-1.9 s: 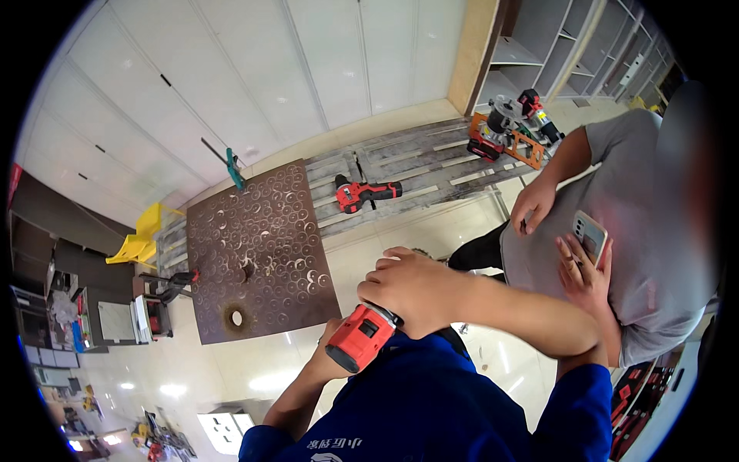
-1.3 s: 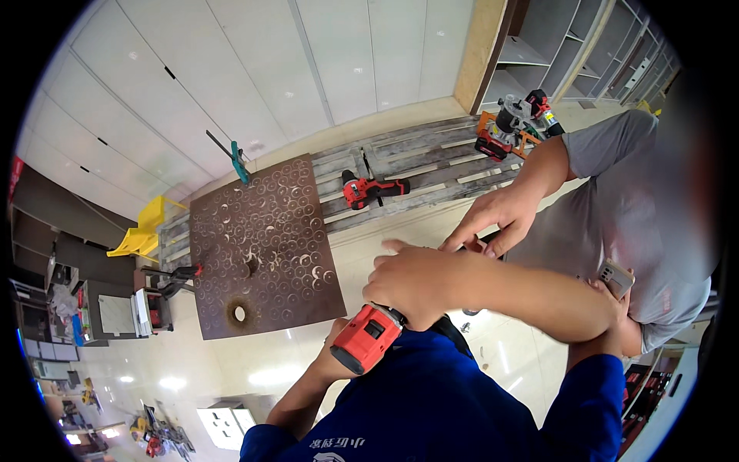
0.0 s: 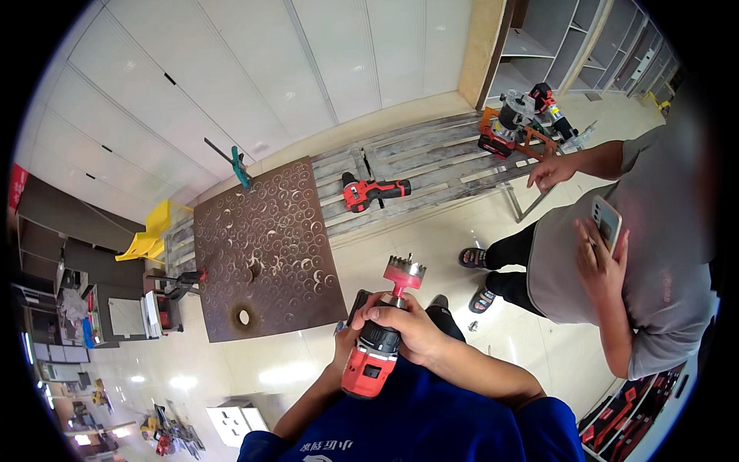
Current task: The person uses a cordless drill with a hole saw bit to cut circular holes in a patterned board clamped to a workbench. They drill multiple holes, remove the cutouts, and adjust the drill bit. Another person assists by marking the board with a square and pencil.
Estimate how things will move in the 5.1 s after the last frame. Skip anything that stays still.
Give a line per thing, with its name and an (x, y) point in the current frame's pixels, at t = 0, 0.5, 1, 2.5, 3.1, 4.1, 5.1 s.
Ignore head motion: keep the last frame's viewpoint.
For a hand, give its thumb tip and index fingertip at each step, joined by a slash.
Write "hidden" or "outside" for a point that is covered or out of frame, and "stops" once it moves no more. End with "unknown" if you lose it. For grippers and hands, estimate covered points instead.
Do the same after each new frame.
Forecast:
red and black cordless drill with hole saw: (376, 345) (376, 352) (378, 345) (383, 362) (343, 302) (380, 316) (369, 365)
left hand: (385, 336)/(386, 317) (390, 339)/(385, 317) (376, 329)/(371, 316) (392, 345)/(393, 322) (371, 318)/(366, 296) (394, 329)/(396, 320) (387, 371)/(379, 360)
right hand: (372, 313)/(365, 313) (375, 323)/(377, 321) (376, 306)/(375, 301) (460, 344)/(387, 267) (385, 320)/(375, 304) (416, 320)/(413, 311) (429, 338)/(419, 331)

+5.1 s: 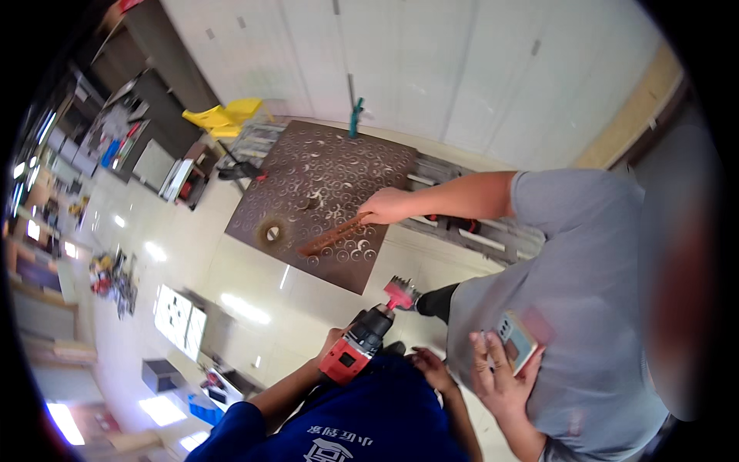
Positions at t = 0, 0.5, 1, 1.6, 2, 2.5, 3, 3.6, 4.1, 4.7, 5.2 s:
red and black cordless drill with hole saw: (358, 342) (299, 348) (259, 326) (236, 317) (242, 313) (237, 321) (238, 313) (205, 275) (209, 276) (203, 272) (203, 271)
left hand: (368, 356)/(369, 343) (312, 359)/(311, 356) (265, 341)/(262, 332) (240, 331)/(239, 326) (245, 328)/(244, 323) (246, 335)/(245, 331) (243, 331)/(242, 320) (206, 290)/(205, 290) (209, 293)/(208, 289) (203, 287)/(202, 283) (202, 287)/(202, 283)
right hand: (415, 356)/(410, 344) (438, 341)/(372, 338) (361, 343)/(366, 334) (369, 365)/(376, 363) (365, 380)/(372, 377) (380, 376)/(384, 374) (375, 369)/(376, 367) (319, 347)/(330, 346) (324, 354)/(330, 353) (318, 360)/(325, 359) (317, 355)/(324, 354)

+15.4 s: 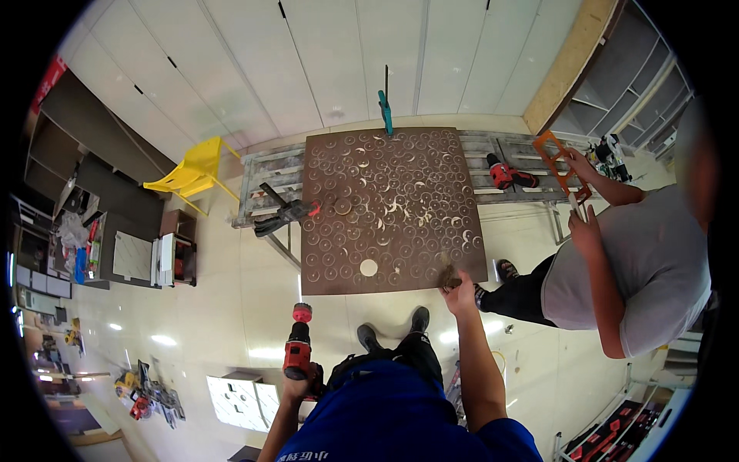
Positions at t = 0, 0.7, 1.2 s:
red and black cordless drill with hole saw: (298, 350) (314, 344) (286, 352)
right hand: (460, 269)/(452, 267) (447, 333)/(448, 332) (431, 364)/(432, 365)

